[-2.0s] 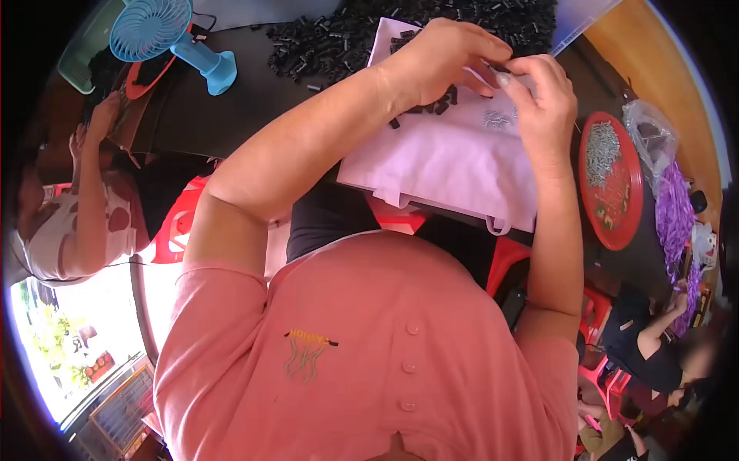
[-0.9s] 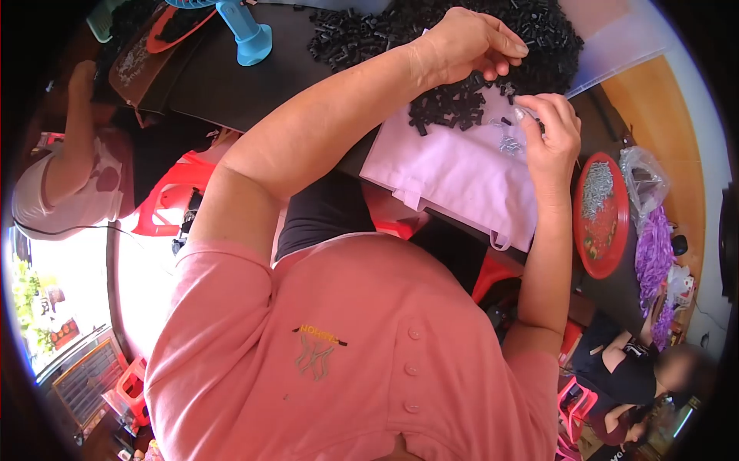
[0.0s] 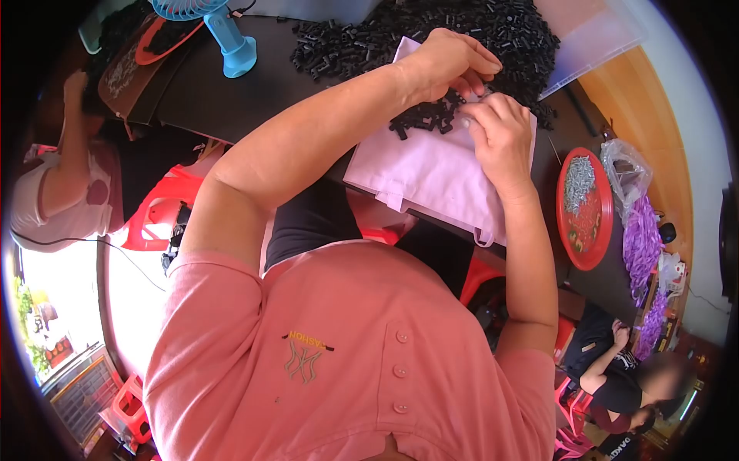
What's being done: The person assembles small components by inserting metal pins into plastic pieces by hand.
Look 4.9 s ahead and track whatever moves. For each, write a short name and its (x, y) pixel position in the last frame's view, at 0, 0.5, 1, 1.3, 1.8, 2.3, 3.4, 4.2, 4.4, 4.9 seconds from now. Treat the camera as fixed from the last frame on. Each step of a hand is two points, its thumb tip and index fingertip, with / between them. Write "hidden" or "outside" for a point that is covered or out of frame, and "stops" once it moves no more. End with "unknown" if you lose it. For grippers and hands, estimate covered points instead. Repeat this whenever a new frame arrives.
small metal pin: hidden hidden hidden hidden (490, 99) (516, 100) hidden hidden hidden hidden
left hand: (495, 69)/(495, 69) (495, 69)/(495, 70) (493, 69)/(495, 69) (490, 69)/(490, 70) (492, 73)/(493, 74) (511, 104)/(508, 100) (509, 107)/(507, 105) (504, 108)/(502, 107) (510, 109)/(508, 108) (501, 106)/(502, 102)
right hand: (472, 120)/(468, 114) (467, 118)/(461, 110) (469, 118)/(467, 113) (468, 120)/(466, 115) (493, 106)/(495, 98) (526, 99)/(524, 89) (518, 104)/(519, 98) stops

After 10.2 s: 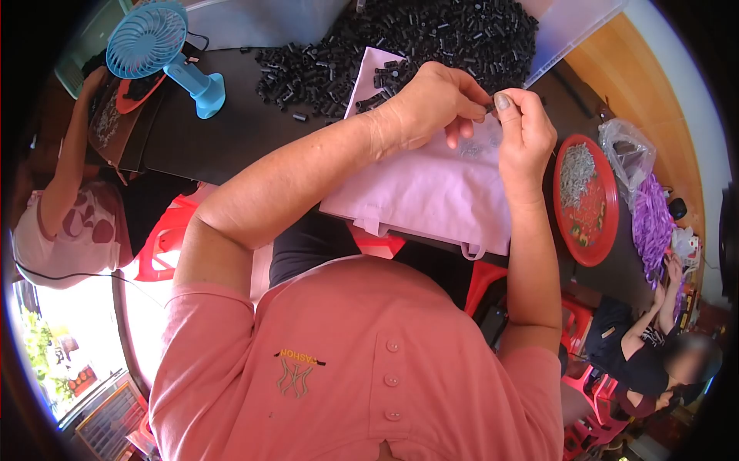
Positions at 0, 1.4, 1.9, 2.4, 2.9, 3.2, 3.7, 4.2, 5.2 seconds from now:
left hand: (486, 112)/(486, 108) (485, 107)/(482, 101) (486, 115)/(486, 112) (484, 114)/(482, 112) (479, 111)/(477, 107) (477, 107)/(475, 105) (479, 96)/(480, 106) (492, 90)/(492, 113) (462, 119)/(463, 114)
right hand: (500, 96)/(503, 98) (502, 97)/(500, 91) (497, 101)/(498, 97) (494, 101)/(496, 99) (490, 103)/(493, 97) (478, 117)/(488, 96) (476, 116)/(491, 102) (488, 112)/(509, 110) (547, 102)/(558, 98)

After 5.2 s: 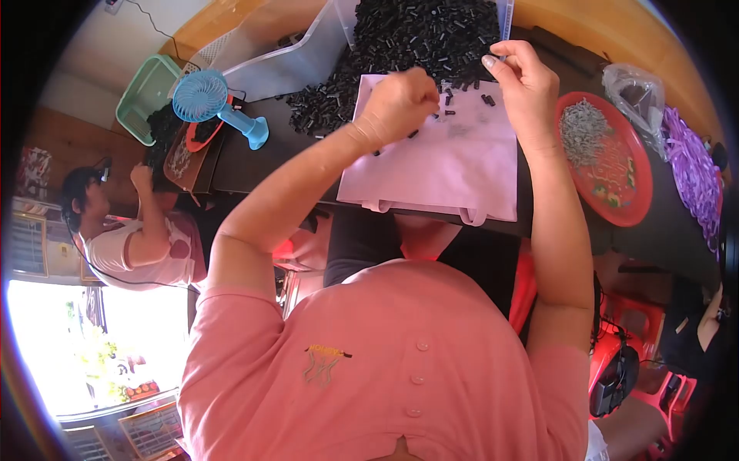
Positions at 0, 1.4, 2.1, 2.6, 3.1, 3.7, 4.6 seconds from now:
left hand: (433, 105)/(432, 100) (361, 133)/(355, 124) (337, 131)/(338, 125) (322, 136)/(324, 131) (331, 132)/(330, 124) (330, 130)/(328, 122) (333, 136)/(334, 128)
right hand: (486, 59)/(495, 51) (455, 112)/(442, 110) (438, 115)/(439, 110) (439, 107)/(440, 95) (446, 103)/(457, 91) (458, 95)/(458, 92) (430, 95)/(437, 92)

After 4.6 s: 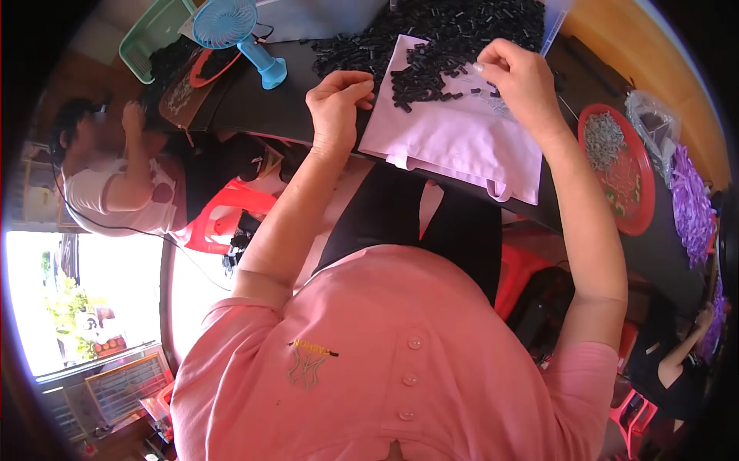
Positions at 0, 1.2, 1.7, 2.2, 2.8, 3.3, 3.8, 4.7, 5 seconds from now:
left hand: (368, 83)/(368, 76) (452, 44)/(452, 43) (448, 47)/(446, 44) (445, 43)/(448, 41) (459, 58)/(461, 57) (454, 43)/(462, 49) (449, 39)/(458, 46) (451, 48)/(454, 47) (451, 50)/(453, 48)
right hand: (481, 65)/(487, 65) (483, 80)/(486, 75) (469, 82)/(471, 76) (469, 77)/(469, 75) (471, 54)/(470, 50) (473, 49)/(472, 41) (466, 46)/(466, 40) (467, 50)/(468, 47) (470, 50)/(470, 47)

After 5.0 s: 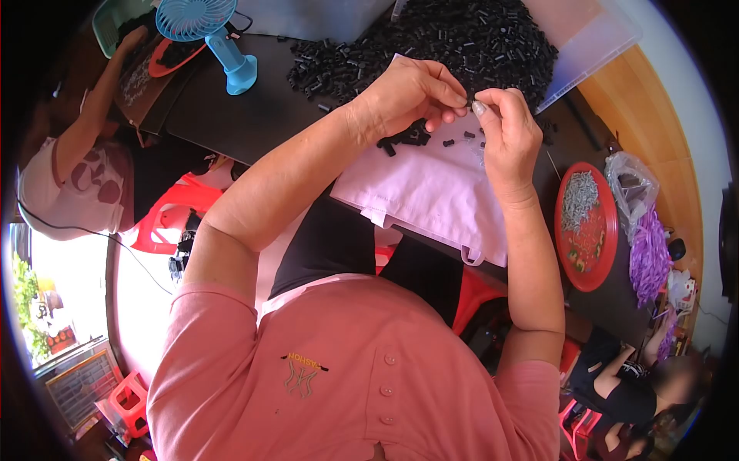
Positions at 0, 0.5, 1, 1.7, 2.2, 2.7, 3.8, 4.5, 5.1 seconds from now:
left hand: (460, 98)/(461, 95) (460, 89)/(467, 81) (463, 96)/(463, 102) (458, 88)/(459, 92) (467, 105)/(467, 108) (470, 103)/(470, 105) (471, 111)/(470, 107) (466, 119)/(467, 109) (460, 109)/(460, 106)
right hand: (481, 104)/(484, 102) (476, 103)/(479, 95) (474, 109)/(475, 97) (475, 115)/(477, 109) (484, 108)/(482, 94) (484, 102)/(483, 89) (480, 103)/(476, 98) (475, 107)/(478, 106) (462, 117)/(470, 97)

